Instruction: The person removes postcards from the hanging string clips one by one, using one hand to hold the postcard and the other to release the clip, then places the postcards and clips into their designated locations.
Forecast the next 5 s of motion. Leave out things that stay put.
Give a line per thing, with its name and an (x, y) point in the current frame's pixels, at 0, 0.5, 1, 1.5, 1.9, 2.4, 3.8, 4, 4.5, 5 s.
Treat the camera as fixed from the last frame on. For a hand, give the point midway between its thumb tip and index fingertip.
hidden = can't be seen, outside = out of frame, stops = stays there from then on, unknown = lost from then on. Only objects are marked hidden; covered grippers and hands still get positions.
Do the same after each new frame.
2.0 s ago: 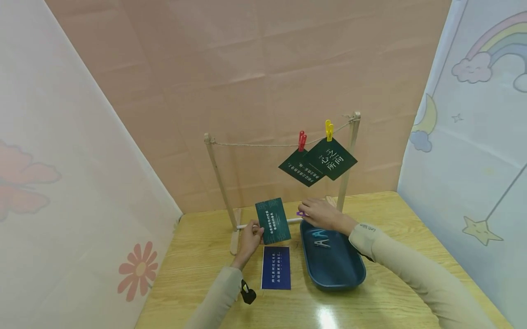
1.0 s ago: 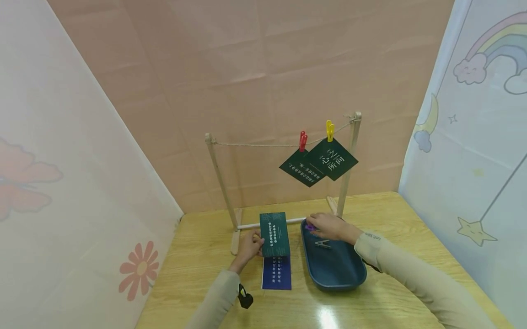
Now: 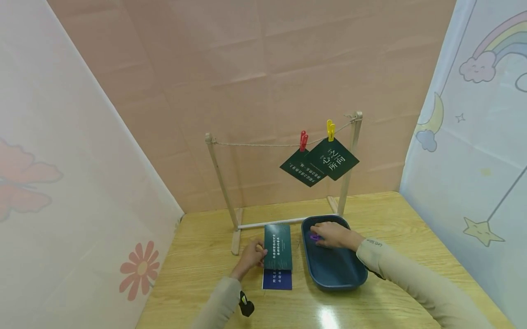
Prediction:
dark green postcard with short white text lines: (278, 247) (277, 254) (277, 259) (276, 263) (276, 263) stops
purple clothespin: (316, 238) (318, 242) (320, 247) (321, 250) stops
left hand: (270, 254) (269, 261) (269, 266) (269, 270) (269, 270) (269, 269) (265, 261) (265, 257) (272, 249) (276, 237)
right hand: (321, 243) (323, 249) (327, 255) (328, 258) (327, 258) (328, 259) (327, 258) (327, 259) (324, 247) (325, 233)

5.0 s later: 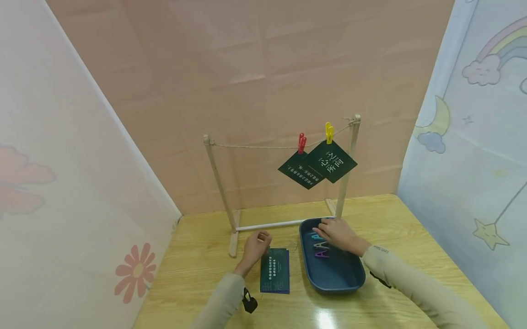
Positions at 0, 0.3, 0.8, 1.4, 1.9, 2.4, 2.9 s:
left hand: (274, 239) (277, 234) (281, 229) (285, 226) (289, 223) (295, 219) (296, 216)
right hand: (323, 235) (324, 230) (323, 217) (324, 200) (322, 188) (317, 168) (307, 150)

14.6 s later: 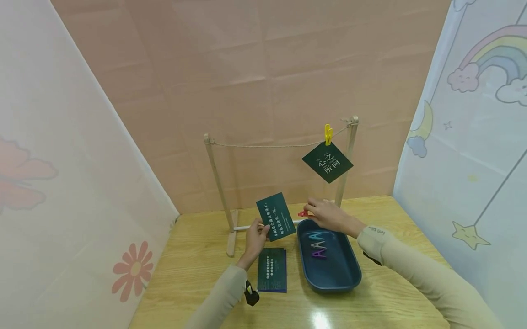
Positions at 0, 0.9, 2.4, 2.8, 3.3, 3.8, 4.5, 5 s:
dark green postcard with long white text lines: (276, 217) (273, 228) (270, 258) (269, 262) (271, 265) stops
red clothespin: (305, 213) (308, 228) (318, 257) (318, 261) stops
left hand: (272, 228) (269, 237) (262, 267) (262, 271) (262, 272) (261, 273) (265, 265) (269, 255)
right hand: (311, 218) (317, 234) (325, 264) (327, 268) (325, 271) (322, 266) (321, 260) (321, 250)

